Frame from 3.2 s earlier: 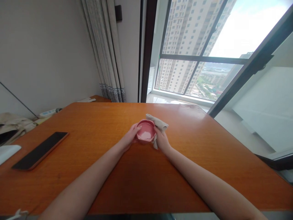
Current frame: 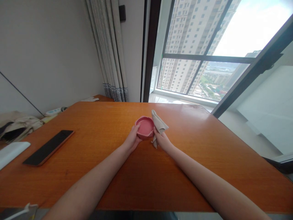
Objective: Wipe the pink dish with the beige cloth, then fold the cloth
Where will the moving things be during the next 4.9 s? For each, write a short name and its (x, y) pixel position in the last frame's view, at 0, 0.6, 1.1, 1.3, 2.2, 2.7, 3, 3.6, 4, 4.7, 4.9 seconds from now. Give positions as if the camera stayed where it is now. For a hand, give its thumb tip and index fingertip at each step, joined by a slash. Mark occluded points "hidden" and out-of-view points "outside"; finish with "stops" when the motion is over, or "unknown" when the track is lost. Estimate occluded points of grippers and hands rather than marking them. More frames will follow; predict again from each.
pink dish: (145, 128) (146, 127) (142, 127) (144, 129) (138, 126) (135, 124) (140, 125) (176, 119) (185, 121) stops
beige cloth: (158, 125) (159, 127) (156, 128) (158, 128) (153, 132) (153, 131) (151, 135) (151, 135) (150, 135) (148, 132) (139, 129)
left hand: (142, 125)/(143, 123) (142, 126)/(141, 124) (136, 123)/(138, 121) (140, 124)/(139, 124) (135, 124)/(135, 122) (129, 123)/(131, 120) (134, 123)/(135, 121) (151, 138)/(151, 134) (153, 147)/(154, 143) (138, 125)/(137, 125) (125, 123)/(122, 120)
right hand: (152, 128)/(150, 130) (152, 128)/(151, 129) (153, 126)/(148, 127) (154, 125)/(150, 125) (152, 127)/(149, 126) (152, 127)/(150, 125) (157, 125)/(161, 117) (182, 118)/(182, 113) (192, 120)/(191, 117) (168, 123)/(166, 116) (148, 139)/(147, 131)

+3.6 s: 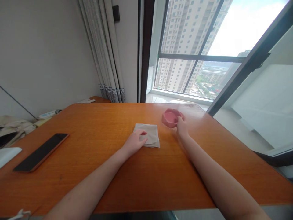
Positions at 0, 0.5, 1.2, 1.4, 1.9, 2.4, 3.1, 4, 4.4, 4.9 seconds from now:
pink dish: (172, 118) (181, 120) stops
beige cloth: (147, 135) (146, 135) (144, 132) (135, 129) (142, 130) stops
left hand: (147, 138)/(147, 134) (149, 146)/(150, 143) (134, 125)/(133, 125) (120, 124)/(118, 121) (122, 127)/(118, 129) (126, 131)/(122, 131) (127, 129)/(128, 130) (130, 131)/(131, 125) (128, 129)/(130, 126) (132, 128)/(130, 121)
right hand: (178, 117)/(177, 112) (187, 119)/(187, 116) (164, 122)/(161, 115) (145, 139)/(143, 131) (162, 129)/(164, 123) (163, 129)/(161, 122) (163, 128)/(161, 126) (163, 129)/(160, 126) (164, 130)/(161, 126) (156, 127)/(154, 121)

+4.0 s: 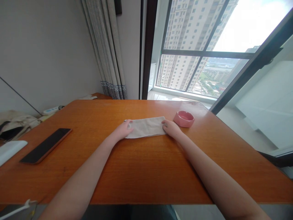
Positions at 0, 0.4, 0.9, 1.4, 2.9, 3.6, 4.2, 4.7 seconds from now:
beige cloth: (145, 127) (145, 127) (143, 128) (143, 128) (139, 125) (153, 133) (200, 147) (204, 147)
left hand: (131, 127)/(132, 121) (130, 126)/(132, 123) (134, 125)/(131, 117) (130, 125)/(127, 121) (148, 131)/(150, 130) (139, 127)/(138, 122) (139, 130)/(139, 125) (142, 134)/(142, 134)
right hand: (164, 126)/(162, 123) (166, 127)/(163, 123) (158, 124)/(156, 118) (151, 129)/(155, 121) (149, 134)/(147, 129) (157, 141)/(161, 142) (196, 141)/(205, 149) (143, 131)/(137, 125)

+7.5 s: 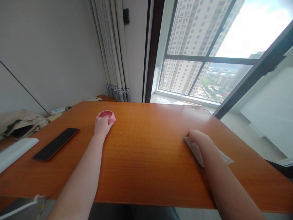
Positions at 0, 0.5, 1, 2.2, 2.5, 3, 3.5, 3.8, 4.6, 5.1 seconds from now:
pink dish: (106, 119) (107, 119) (107, 119) (107, 119) (107, 119) (107, 119) (107, 118) (132, 114) (151, 127) (150, 127)
beige cloth: (205, 152) (163, 140) (147, 147) (83, 146) (83, 146) (83, 146) (83, 146) (83, 146) (83, 146) (88, 145)
left hand: (113, 123)/(110, 121) (148, 133)/(148, 130) (145, 146)/(138, 148) (154, 131)/(155, 130) (153, 132)/(155, 132) (128, 116)/(128, 111) (115, 119)/(111, 121) (136, 122)/(132, 123) (151, 135)/(152, 127) (84, 138)/(84, 135)
right hand: (187, 137)/(187, 138) (161, 128)/(158, 126) (171, 127)/(167, 124) (154, 129)/(148, 124) (154, 130)/(148, 126) (151, 127)/(149, 129) (151, 126)/(150, 131) (156, 122)/(153, 118) (157, 124)/(155, 120) (156, 123)/(154, 121)

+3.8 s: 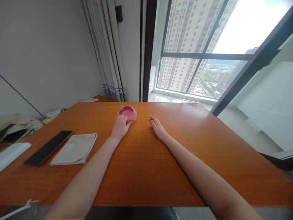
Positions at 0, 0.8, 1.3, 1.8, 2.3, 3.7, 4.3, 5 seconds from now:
pink dish: (127, 114) (147, 126) (146, 126) (146, 126) hidden hidden (140, 121) (141, 124)
beige cloth: (76, 149) (76, 149) (83, 147) (87, 150) (147, 122) (141, 128) (141, 130) (139, 133)
left hand: (131, 122)/(128, 123) (147, 135)/(148, 126) (79, 140)/(79, 137) (87, 138)/(86, 128) (141, 118)/(139, 107) unknown
right hand: (152, 121)/(149, 117) (153, 123)/(151, 119) (153, 122)/(151, 120) (152, 122)/(151, 119) (149, 116)/(146, 112) (141, 130)/(140, 132) (139, 133)/(138, 132) (139, 136)/(139, 137)

